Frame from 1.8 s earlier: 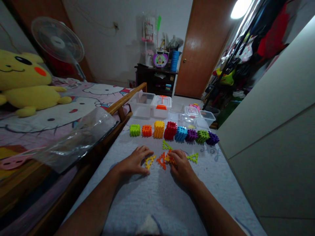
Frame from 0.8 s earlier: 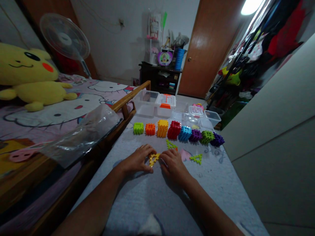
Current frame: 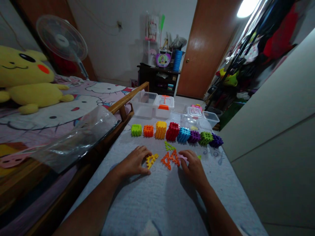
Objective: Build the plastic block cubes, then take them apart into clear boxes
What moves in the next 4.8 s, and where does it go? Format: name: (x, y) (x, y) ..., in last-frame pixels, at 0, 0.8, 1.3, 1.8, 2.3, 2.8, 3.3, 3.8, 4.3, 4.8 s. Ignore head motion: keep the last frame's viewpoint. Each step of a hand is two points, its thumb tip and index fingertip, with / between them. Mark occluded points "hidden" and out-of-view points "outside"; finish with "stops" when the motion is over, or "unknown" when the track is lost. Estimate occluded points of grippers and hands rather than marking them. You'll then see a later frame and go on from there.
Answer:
yellow triangle piece: (151, 161) (161, 125) stops
yellow triangle piece: (152, 159) (161, 123) stops
orange triangle piece: (174, 157) (174, 157) (174, 157) (176, 158) (176, 158) (179, 154) (166, 160) stops
left hand: (150, 174)/(152, 158) (163, 134)/(160, 123) (165, 130)/(160, 122) (165, 163)/(165, 157) (167, 163)/(163, 160) (161, 159)/(162, 158) (162, 169)/(163, 154) (160, 165)/(159, 161) (160, 163)/(160, 162) (158, 162)/(159, 162)
right hand: (182, 158)/(177, 155) (178, 159)/(174, 156) (181, 159)/(176, 157) (179, 163)/(175, 157) (180, 163)/(177, 158) (181, 160)/(180, 157) (171, 165)/(170, 164) (167, 167)/(166, 168) (167, 168)/(168, 168) (167, 168)/(168, 171)

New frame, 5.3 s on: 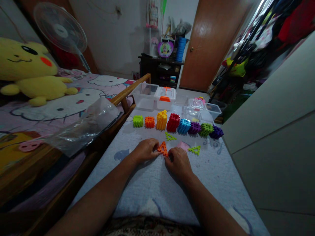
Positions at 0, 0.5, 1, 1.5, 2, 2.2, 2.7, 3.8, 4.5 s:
orange triangle piece: (162, 149) (163, 150) (161, 151) (164, 151) (163, 151) (163, 151) (158, 141) (151, 119) (151, 119)
orange triangle piece: (163, 148) (164, 149) (162, 150) (164, 149) (164, 149) (163, 149) (159, 140) (152, 118) (151, 117)
left hand: (159, 152)/(157, 150) (159, 151)/(159, 150) (154, 150)/(156, 148) (159, 154)/(156, 154) (157, 153)/(156, 154) (156, 153)/(155, 154) (150, 145)/(150, 145) (149, 123)/(146, 124) (156, 129)/(151, 130)
right hand: (168, 156)/(169, 159) (171, 159)/(166, 159) (170, 151)/(165, 144) (169, 152)/(168, 151) (169, 152)/(168, 153) (169, 152)/(168, 153) (176, 149)/(174, 145) (177, 150)/(173, 148) (172, 150)/(169, 148)

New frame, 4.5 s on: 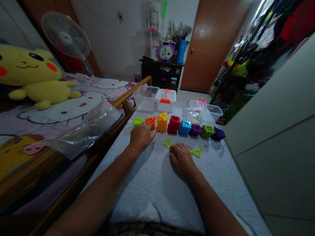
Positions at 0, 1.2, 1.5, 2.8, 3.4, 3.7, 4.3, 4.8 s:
lime green triangle piece: (167, 143) (170, 144) (169, 144) (172, 149) (173, 150) (173, 150) (138, 117) (139, 120)
lime green triangle piece: (197, 153) (179, 153) (180, 154) (174, 148) (175, 149) (174, 149) (139, 116) (140, 118)
left hand: (156, 131)/(151, 133) (168, 152)/(170, 149) (162, 148)/(167, 144) (167, 153)/(168, 148) (169, 152)/(168, 151) (167, 150)/(167, 150) (132, 121)/(132, 122) (135, 123)/(134, 124)
right hand: (172, 153)/(169, 151) (184, 149)/(182, 144) (184, 153)/(176, 149) (181, 153)/(180, 153) (182, 154)/(180, 154) (182, 153)/(181, 151) (182, 152)/(180, 153) (181, 153)/(180, 154)

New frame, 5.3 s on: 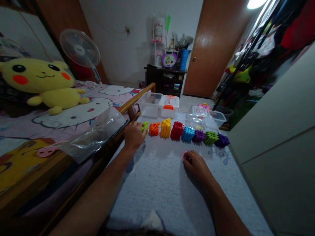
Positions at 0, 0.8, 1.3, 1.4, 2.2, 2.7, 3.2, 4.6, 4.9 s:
small clear plastic box: (217, 119) (217, 119) (217, 119) (217, 118) (217, 119) (226, 127) (194, 157) stops
left hand: (146, 129)/(145, 128) (183, 161)/(185, 158) (185, 153)/(185, 152) (185, 152)/(185, 152) (183, 151)/(185, 152) (184, 150)/(185, 152) (181, 141)/(185, 143) (187, 153)/(187, 145) (187, 153)/(187, 145)
right hand: (185, 159)/(184, 160) (197, 153)/(194, 150) (215, 125)/(212, 121) (215, 123)/(213, 118) (217, 120)/(215, 120) (225, 136)/(224, 133) (194, 168)/(192, 166) (218, 148)/(214, 134) (218, 147)/(214, 137)

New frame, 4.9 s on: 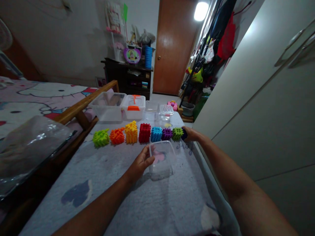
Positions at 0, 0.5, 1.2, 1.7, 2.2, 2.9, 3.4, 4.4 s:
dark purple block stack: (184, 133) (188, 129) (164, 149) (160, 155) (159, 159) stops
right hand: (184, 140)/(181, 132) (187, 136)/(185, 125) (166, 160)/(157, 143) (164, 164)/(157, 153) (158, 162)/(153, 156) (162, 163)/(153, 156) (155, 159)/(152, 158) (156, 160)/(152, 158)

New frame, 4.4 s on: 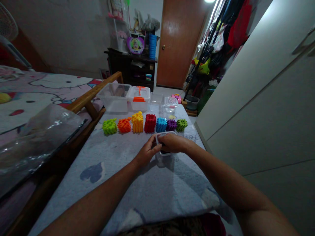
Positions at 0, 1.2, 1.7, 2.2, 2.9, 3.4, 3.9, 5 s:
small clear plastic box: (166, 150) (171, 147) (195, 140) (199, 140) (198, 131) stops
dark purple block stack: (164, 148) (170, 146) (193, 138) (197, 138) (192, 137) stops
left hand: (161, 144)/(162, 135) (160, 149)/(158, 134) (163, 152)/(161, 138) (164, 155)/(163, 139) (163, 154)/(162, 140) (173, 139)/(174, 133) (172, 140)/(174, 138) unknown
right hand: (161, 148)/(158, 146) (171, 157)/(177, 129) (193, 144)/(204, 126) (192, 139)/(212, 132) (195, 139)/(213, 132) (178, 114)/(174, 111) (175, 109)/(171, 108) (173, 108)/(171, 107)

